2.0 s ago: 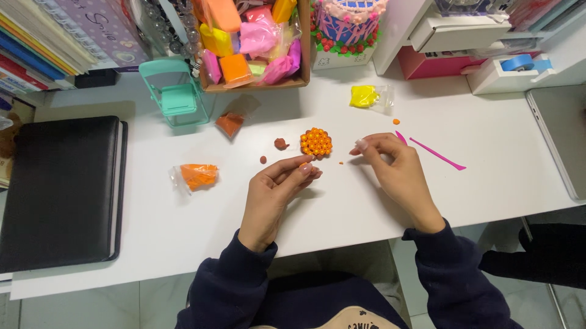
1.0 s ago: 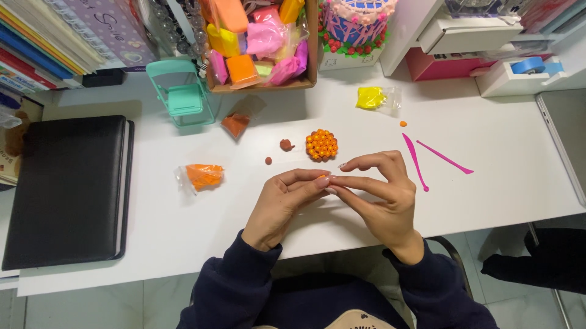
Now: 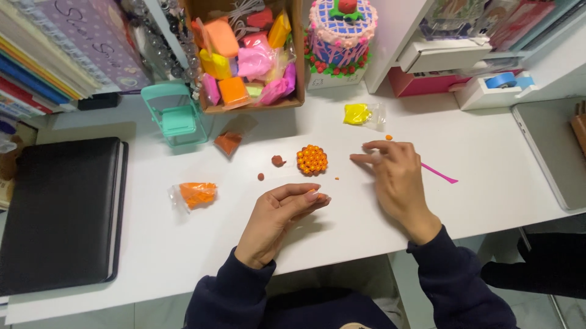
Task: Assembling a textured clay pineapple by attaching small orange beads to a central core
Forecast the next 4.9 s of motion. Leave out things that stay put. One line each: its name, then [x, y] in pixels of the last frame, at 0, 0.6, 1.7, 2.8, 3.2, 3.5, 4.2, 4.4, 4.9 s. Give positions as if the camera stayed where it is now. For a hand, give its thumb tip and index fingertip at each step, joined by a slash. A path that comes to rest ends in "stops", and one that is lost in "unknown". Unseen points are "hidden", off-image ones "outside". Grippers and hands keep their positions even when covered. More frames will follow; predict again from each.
right hand: [378, 154]/[354, 157] [367, 174]/[352, 161] [390, 170]/[342, 179] [327, 203]/[331, 188] [326, 200]/[327, 198] [350, 179]/[350, 177] [365, 178]/[353, 165] [365, 180]/[352, 166] [392, 163]/[359, 152]

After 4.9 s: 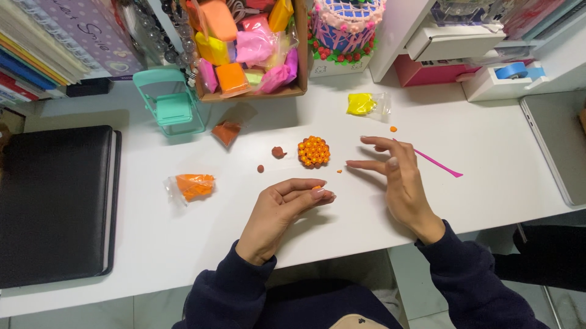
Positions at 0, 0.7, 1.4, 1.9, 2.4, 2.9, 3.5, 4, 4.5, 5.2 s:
tiny orange clay bead: [339, 171] [339, 171] [339, 171] [339, 172] [345, 161] stops
left hand: [322, 194]/[324, 183] [322, 194]/[324, 184] [323, 193]/[324, 184] [323, 193]/[325, 183] [324, 193]/[326, 183] [325, 194]/[326, 183] [325, 193]/[324, 183] [314, 190]/[311, 177] [308, 191]/[308, 183] [309, 198]/[305, 182]
right hand: [398, 156]/[363, 143] [382, 161]/[343, 162] [383, 161]/[346, 160] [382, 161]/[345, 165] [368, 160]/[347, 156] [354, 187]/[351, 177] [330, 196]/[331, 194] [384, 161]/[363, 166] [373, 183]/[359, 171] [404, 155]/[374, 137]

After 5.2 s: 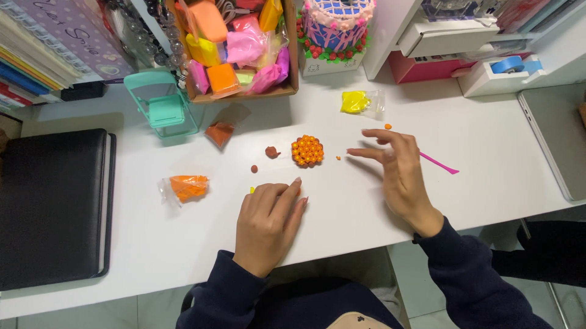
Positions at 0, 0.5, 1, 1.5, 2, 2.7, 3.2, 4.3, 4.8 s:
tiny orange clay bead: [338, 158] [338, 158] [338, 158] [338, 158] [339, 162] [341, 187] [339, 188] hidden hidden
left hand: [302, 198]/[297, 182] [304, 199]/[300, 186] [304, 198]/[301, 187] [302, 199]/[301, 187] [303, 200]/[302, 188] [321, 179]/[343, 178] [332, 184]/[349, 190] [339, 192]/[353, 198] [303, 159]/[318, 150]
right hand: [394, 153]/[366, 135] [376, 147]/[352, 137] [371, 155]/[342, 155] [344, 161]/[340, 155] [340, 164]/[342, 162] [347, 189]/[345, 183] [350, 186]/[343, 180] [349, 202]/[347, 185] [369, 190]/[363, 177]

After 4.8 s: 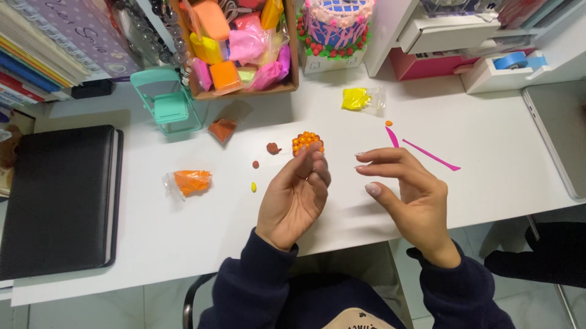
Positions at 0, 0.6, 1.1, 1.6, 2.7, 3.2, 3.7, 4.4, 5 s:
tiny orange clay bead: hidden [304, 199] [317, 203] [320, 208] hidden hidden hidden [361, 189] hidden
left hand: [303, 154]/[318, 145] [299, 139]/[324, 125] [289, 138]/[355, 123] [294, 138]/[354, 130] [337, 172]/[362, 167] [335, 172]/[350, 171] [346, 170]/[364, 168] [357, 182]/[370, 188] [361, 188]/[374, 194]
right hand: [367, 184]/[362, 171] [366, 181]/[365, 170] [326, 204]/[326, 185] [327, 209]/[325, 202] [359, 178]/[360, 179] [358, 177]/[365, 171] [355, 181]/[359, 173] [364, 193]/[364, 176] [363, 193]/[366, 178]

